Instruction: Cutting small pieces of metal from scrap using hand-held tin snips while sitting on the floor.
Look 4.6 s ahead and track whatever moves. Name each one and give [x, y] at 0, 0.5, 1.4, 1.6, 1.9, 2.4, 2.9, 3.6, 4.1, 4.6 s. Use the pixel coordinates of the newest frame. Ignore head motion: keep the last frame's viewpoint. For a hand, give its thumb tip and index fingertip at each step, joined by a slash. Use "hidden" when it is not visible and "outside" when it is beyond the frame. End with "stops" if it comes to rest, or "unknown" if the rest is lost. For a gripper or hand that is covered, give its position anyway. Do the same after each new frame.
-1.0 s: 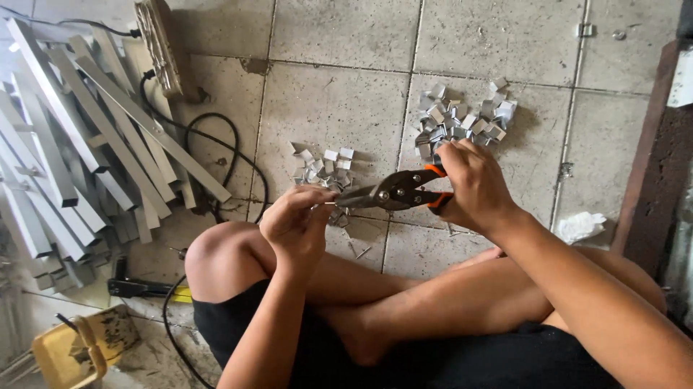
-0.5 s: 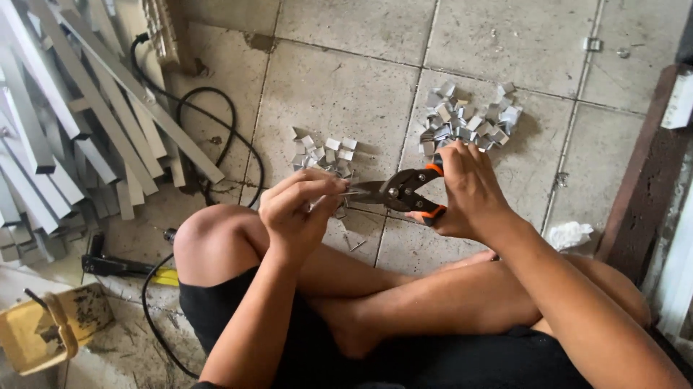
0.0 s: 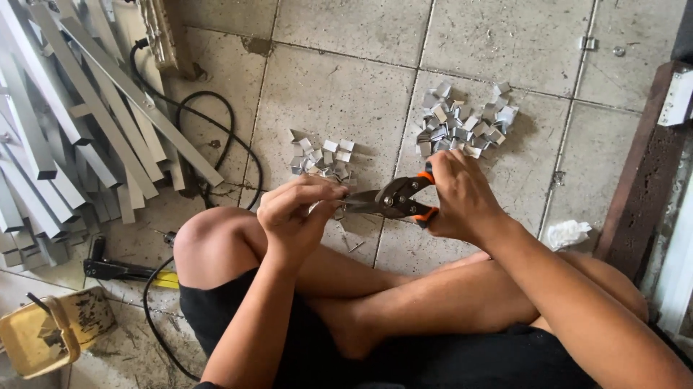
tin snips with orange and black handles: [397, 199] [394, 201] [524, 144] [516, 130] [513, 130] [491, 134] [441, 183] [425, 209] [422, 215] [414, 218]
small aluminium angle piece: hidden hidden hidden [405, 141] [392, 155] [394, 158] [374, 190] [370, 207] [366, 216] [367, 218]
left hand: [338, 194]/[337, 197] [340, 198]/[336, 201] [378, 168]/[380, 160] [410, 144]/[404, 138] [403, 153]/[402, 150] [396, 159]/[404, 134] [378, 192]/[377, 182] [369, 203]/[364, 205] [369, 213]/[363, 215] [368, 217]/[361, 216]
right hand: [436, 206]/[427, 171] [422, 210]/[421, 172] [518, 197]/[563, 156] [509, 188]/[553, 154] [504, 185]/[538, 158] [491, 189]/[526, 160] [448, 225]/[480, 165] [472, 227]/[467, 185] [477, 221]/[468, 190] [453, 227]/[457, 186]

